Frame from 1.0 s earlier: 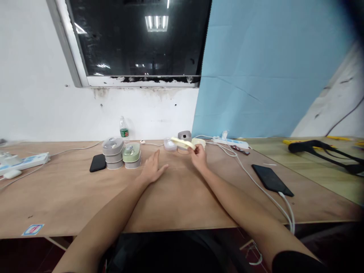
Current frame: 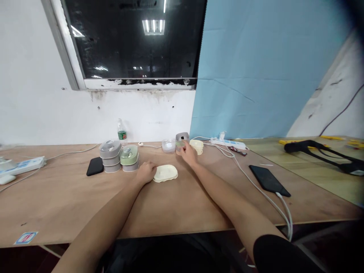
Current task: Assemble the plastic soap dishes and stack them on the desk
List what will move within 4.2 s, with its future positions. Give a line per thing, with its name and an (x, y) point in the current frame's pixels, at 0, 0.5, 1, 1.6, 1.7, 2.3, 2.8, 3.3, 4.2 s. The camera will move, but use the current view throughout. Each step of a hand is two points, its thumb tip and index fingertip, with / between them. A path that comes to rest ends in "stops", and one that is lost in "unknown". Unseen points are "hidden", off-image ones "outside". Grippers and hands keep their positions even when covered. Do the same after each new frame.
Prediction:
gray soap dish body: (182, 136) (185, 132) (165, 153) (166, 171) (166, 171) (167, 172) (165, 172) (166, 172) (152, 163)
clear plastic lid: (168, 144) (168, 144) (168, 144) (168, 144) (168, 144) (167, 144) (165, 165) (166, 166) (152, 157)
left hand: (156, 167)/(158, 167) (159, 166)/(158, 162) (153, 155)/(151, 152) (157, 166)/(154, 166) (157, 165)/(155, 167) (157, 162)/(152, 158) (156, 160)/(151, 168) (163, 168)/(160, 161) (157, 169)/(152, 155)
right hand: (181, 147)/(182, 140) (185, 143)/(186, 141) (175, 155)/(176, 158) (173, 161)/(177, 165) (173, 155)/(173, 156) (171, 151)/(172, 149) (173, 159)/(179, 167) (172, 161)/(175, 169) (173, 163)/(176, 167)

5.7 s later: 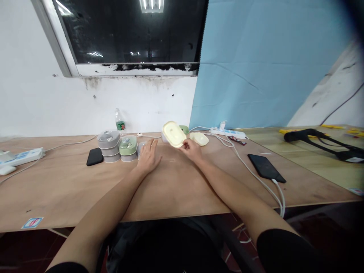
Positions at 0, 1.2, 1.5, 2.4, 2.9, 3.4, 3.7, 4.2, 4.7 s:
cream soap dish tray: (174, 134) (170, 170) (171, 177) stops
green soap dish body: (185, 129) (182, 129) (183, 128) (168, 145) (171, 163) (170, 168) stops
clear plastic lid: (168, 136) (168, 136) (168, 136) (168, 136) (168, 136) (168, 136) (169, 136) (167, 135) (169, 149)
left hand: (161, 156)/(157, 140) (163, 165)/(168, 162) (163, 163)/(166, 160) (159, 151)/(153, 138) (162, 160)/(155, 166) (160, 163)/(153, 170) (161, 164)/(153, 171) (162, 161)/(154, 169) (160, 152)/(156, 142)
right hand: (179, 147)/(183, 144) (179, 141)/(180, 136) (182, 139)/(185, 137) (179, 150)/(181, 145) (176, 154)/(183, 159) (171, 146)/(170, 143) (169, 143)/(169, 138) (170, 141)/(172, 139) (181, 148)/(181, 149)

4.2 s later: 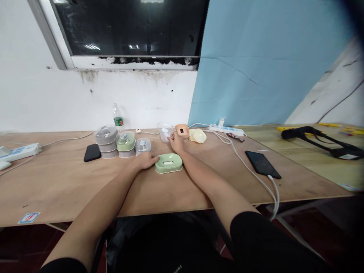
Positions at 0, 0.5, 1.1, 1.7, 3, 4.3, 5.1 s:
green soap dish body: (169, 162) (169, 164) (171, 165) (173, 165) (173, 165) (152, 141) (145, 141)
clear plastic lid: (166, 132) (167, 146) (170, 158) (172, 159) (173, 159) (152, 137) (144, 137)
left hand: (160, 158)/(153, 166) (158, 149)/(155, 139) (164, 157)/(160, 153) (169, 168)/(167, 155) (169, 170)/(169, 155) (155, 150)/(148, 135) (149, 146)/(146, 138)
right hand: (169, 139)/(170, 136) (179, 145)/(180, 147) (174, 152)/(182, 158) (177, 155)/(186, 155) (177, 147)/(176, 141) (177, 150)/(177, 150) (194, 141)/(198, 137)

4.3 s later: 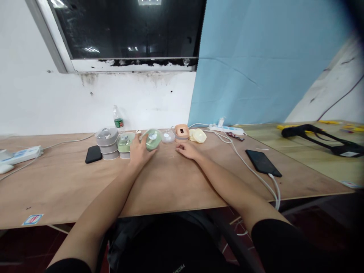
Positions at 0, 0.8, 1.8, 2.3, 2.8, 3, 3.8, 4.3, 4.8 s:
green soap dish body: (152, 140) (146, 141) (144, 145) stops
clear plastic lid: (152, 136) (145, 137) stops
cream soap dish tray: (198, 135) (197, 134) (170, 152) (170, 156) (173, 156) (176, 160) stops
peach soap dish body: (182, 130) (182, 130) (182, 130) (181, 130) (184, 129) (178, 129) (172, 152) stops
left hand: (155, 150)/(148, 135) (149, 146)/(146, 137) (167, 157)/(167, 147) (169, 167)/(171, 162) (165, 162)/(170, 161) (164, 156)/(166, 146) (168, 160)/(164, 149) (166, 163)/(165, 152) (166, 163)/(164, 152)
right hand: (177, 150)/(177, 149) (194, 140)/(198, 136) (177, 148)/(179, 151) (185, 141)/(185, 133) (185, 140)/(189, 138) (180, 142)/(187, 138) (181, 145)/(185, 152) (213, 133)/(215, 131) (243, 140)/(265, 140)

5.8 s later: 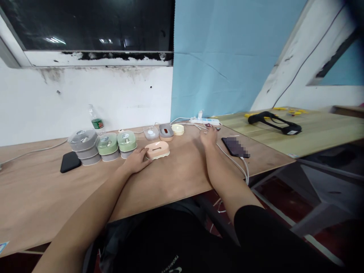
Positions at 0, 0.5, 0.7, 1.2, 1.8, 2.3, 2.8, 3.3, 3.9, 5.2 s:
right hand: (202, 131)/(206, 128) (174, 136)/(174, 133) (170, 138)/(169, 134) (159, 139)/(157, 132) (159, 141)/(157, 135) (158, 141)/(156, 136) (157, 142)/(156, 138) (159, 141)/(157, 137) (159, 141)/(156, 138) (161, 140)/(160, 136)

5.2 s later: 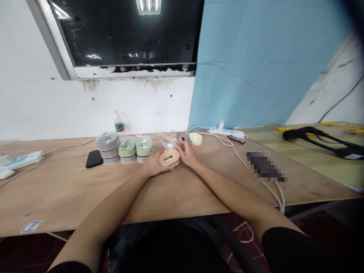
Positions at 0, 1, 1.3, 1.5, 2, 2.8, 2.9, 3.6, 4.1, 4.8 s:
clear plastic lid: (170, 142) (169, 143) (169, 145) (171, 142) (169, 149) (168, 153) (168, 153) (170, 150) (171, 155) (174, 150)
right hand: (177, 147)/(177, 144) (175, 152)/(174, 150) (174, 152)/(175, 152) (180, 143)/(182, 142) (175, 146)/(175, 144) (175, 150)/(176, 151) (176, 150)/(176, 148) (179, 145)/(178, 142) (179, 149)/(176, 147) (182, 145)/(181, 143)

